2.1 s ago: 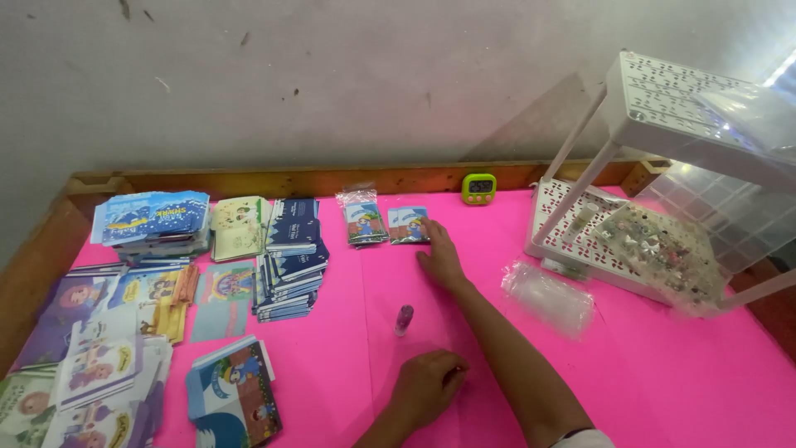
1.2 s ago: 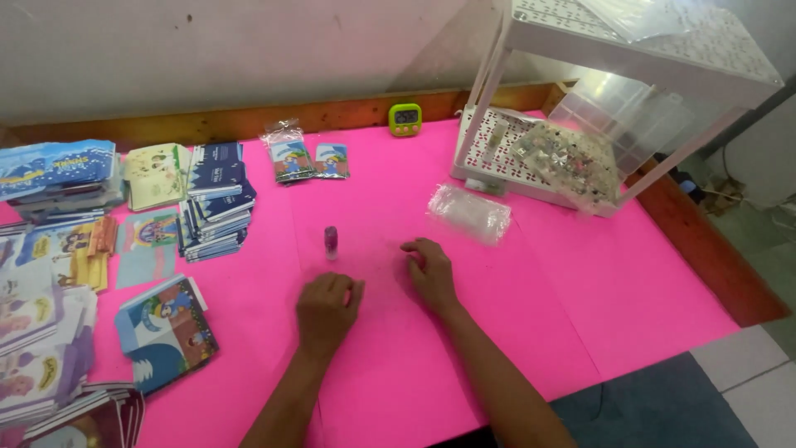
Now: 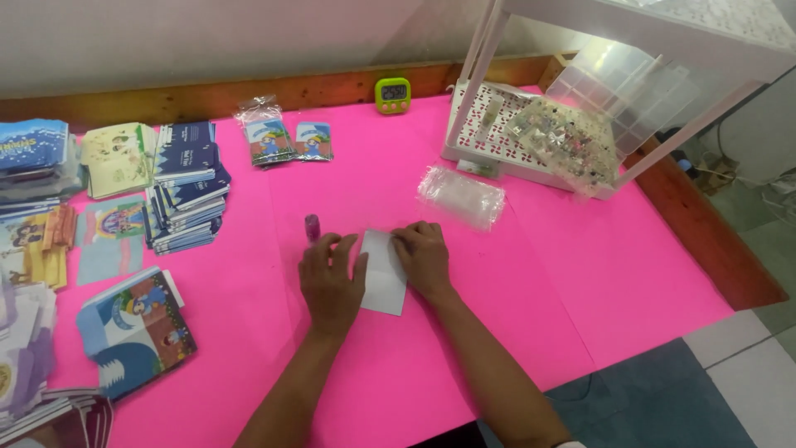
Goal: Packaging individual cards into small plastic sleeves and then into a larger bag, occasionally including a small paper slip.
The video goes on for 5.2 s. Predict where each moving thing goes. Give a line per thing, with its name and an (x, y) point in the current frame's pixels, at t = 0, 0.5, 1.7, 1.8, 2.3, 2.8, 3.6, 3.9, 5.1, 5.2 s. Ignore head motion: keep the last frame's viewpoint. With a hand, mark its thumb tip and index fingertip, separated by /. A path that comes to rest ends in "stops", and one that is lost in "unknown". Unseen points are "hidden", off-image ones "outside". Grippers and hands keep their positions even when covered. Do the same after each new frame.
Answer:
blue cartoon paper envelope card: (382, 273) (373, 285) (356, 278) (355, 278) (349, 272) (349, 270) (357, 281) (361, 280) (364, 287) (365, 288)
purple glue stick: (312, 230) (331, 227) (341, 229) (342, 227) (322, 243) (317, 258) (306, 290) (300, 228) (310, 221) (310, 221)
left hand: (361, 252)/(351, 236) (347, 239)/(314, 210) (345, 226)/(343, 206) (344, 226)/(344, 204) (327, 244)/(327, 223) (323, 263)/(323, 237) (302, 303)/(308, 270) (307, 244)/(291, 212) (333, 264)/(338, 260) (334, 262)/(337, 257)
right hand: (397, 241)/(394, 235) (391, 247)/(384, 218) (343, 291)/(351, 265) (343, 291)/(349, 262) (341, 292)/(351, 259) (343, 294)/(349, 258) (360, 280)/(368, 258) (359, 273)/(365, 228) (360, 272)/(364, 243) (361, 273)/(364, 250)

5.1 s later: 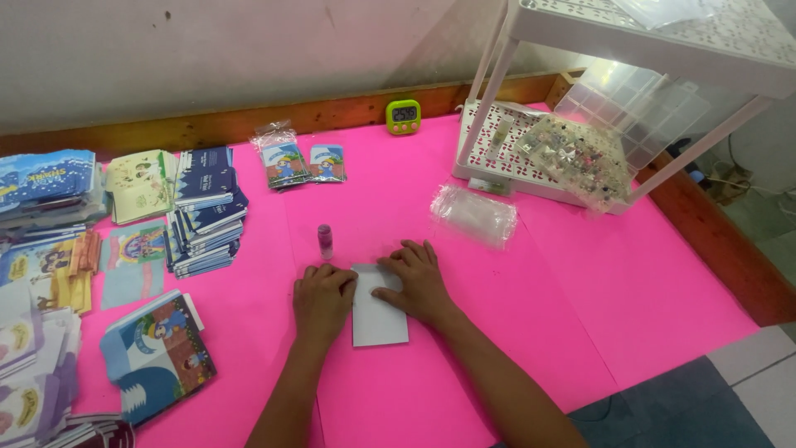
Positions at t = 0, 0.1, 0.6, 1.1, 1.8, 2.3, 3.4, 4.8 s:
blue cartoon paper envelope card: (379, 305) (380, 306) (380, 307) (380, 308) (376, 314) (370, 271) (375, 269) (383, 281)
left hand: (349, 283)/(354, 279) (350, 281)/(352, 276) (350, 282)/(355, 279) (346, 299)/(356, 283) (350, 296)/(364, 267) (348, 281)/(338, 245) (365, 284)/(335, 233) (373, 294)/(384, 283)
right hand: (375, 290)/(378, 261) (376, 291)/(379, 268) (378, 288)/(376, 273) (387, 276)/(393, 271) (392, 281)/(387, 267) (408, 262)/(405, 240) (388, 272)/(388, 248) (429, 245)/(429, 246)

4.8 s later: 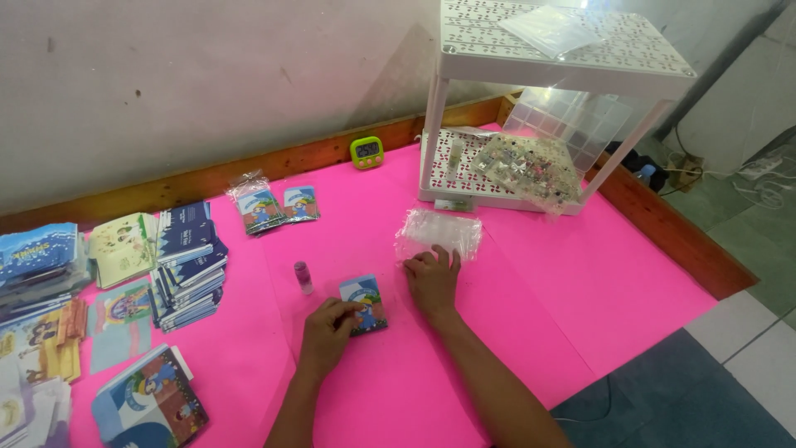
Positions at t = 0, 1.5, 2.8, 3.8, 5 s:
blue cartoon paper envelope card: (363, 305) (352, 297) (337, 283) (347, 303) (350, 310)
small clear plastic sleeve: (435, 239) (384, 288) (400, 338) (408, 325) (409, 329)
left hand: (355, 319)/(365, 307) (347, 301)/(349, 304) (343, 299)/(313, 272) (356, 313)/(345, 293) (335, 303)/(329, 294)
right hand: (404, 265)/(405, 266) (392, 300)/(389, 276) (377, 314)/(374, 309) (379, 302)/(370, 293) (382, 308)/(376, 299)

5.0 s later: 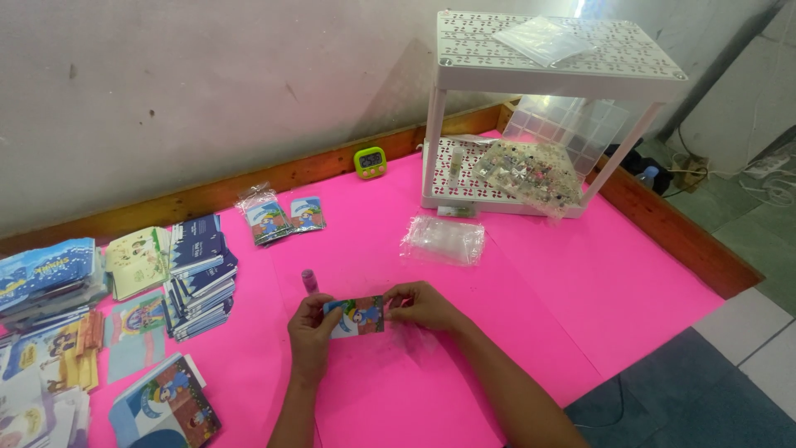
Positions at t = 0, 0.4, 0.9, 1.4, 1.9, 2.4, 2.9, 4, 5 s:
blue cartoon paper envelope card: (354, 316) (361, 327) (370, 306) (373, 313) (390, 329) (382, 323) (387, 328) (389, 332) (367, 285)
small clear plastic sleeve: (413, 333) (405, 336) (402, 338) (401, 339) (397, 336) (387, 328) (387, 328) (387, 330) (365, 282)
left hand: (340, 310)/(334, 301) (350, 316)/(349, 302) (342, 306)/(339, 290) (349, 311)/(349, 294) (364, 318)/(362, 298) (354, 310)/(354, 306) (363, 317)/(364, 308) (367, 319)/(371, 310) (361, 316)/(366, 313)
right hand: (386, 314)/(380, 305) (384, 322)/(378, 316) (384, 319)/(373, 303) (383, 318)/(373, 301) (384, 314)/(374, 296) (383, 328)/(373, 320) (382, 327)/(372, 321) (383, 327)/(372, 320) (394, 293)/(389, 293)

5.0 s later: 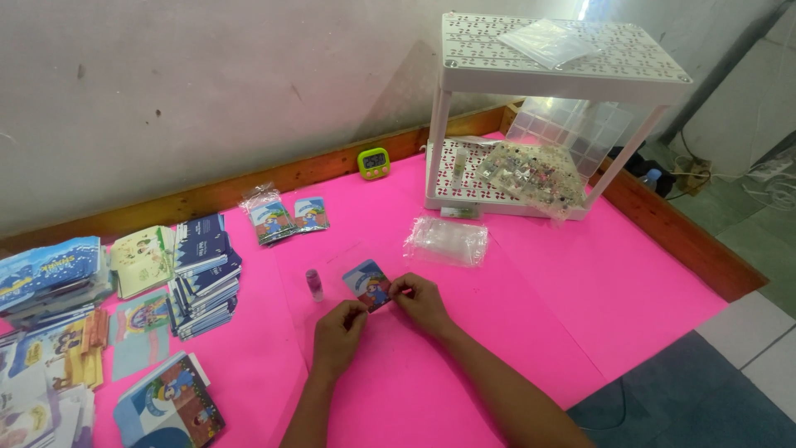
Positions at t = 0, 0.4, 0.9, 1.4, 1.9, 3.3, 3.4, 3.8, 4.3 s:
blue cartoon paper envelope card: (369, 285) (354, 245) (310, 216) stops
small clear plastic sleeve: (367, 283) (352, 242) (309, 213) stops
blue cartoon paper envelope card: (168, 406) (168, 406) (168, 406) (168, 406) (168, 406) (334, 357) (350, 338) (353, 331) (355, 333)
left hand: (362, 316)/(368, 313) (371, 323)/(376, 320) (367, 319)/(374, 311) (364, 321)/(372, 311) (363, 318)/(371, 311) (314, 321)/(307, 294) (330, 309)/(321, 290) (302, 302)/(291, 293) (311, 291)/(299, 282)
right hand: (396, 293)/(391, 293) (372, 287)/(368, 255) (320, 246)/(323, 226) (314, 255)/(315, 241) (326, 250)/(326, 243) (375, 289)/(359, 297) (393, 278)/(363, 291) (375, 298)/(369, 293) (374, 295)/(363, 288)

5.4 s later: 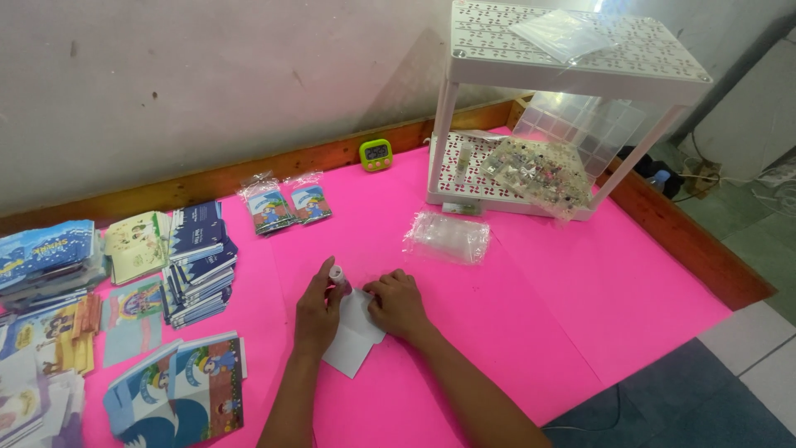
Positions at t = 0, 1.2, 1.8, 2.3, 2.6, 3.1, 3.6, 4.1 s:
purple glue stick: (338, 280) (331, 301) (294, 292) (296, 292) (307, 282) (329, 285) (333, 282) (322, 301)
left hand: (339, 286)/(330, 261) (334, 305)/(336, 281) (289, 293)/(275, 274) (295, 291)/(278, 270) (310, 286)/(291, 269) (334, 290)/(332, 272) (334, 286)/(334, 267) (327, 310)/(324, 284)
right hand: (375, 300)/(366, 291) (372, 296)/(368, 291) (365, 296)/(368, 286) (365, 311)/(372, 307) (362, 328)/(351, 316) (358, 338)/(337, 327) (358, 336)/(339, 327) (358, 327)/(344, 323)

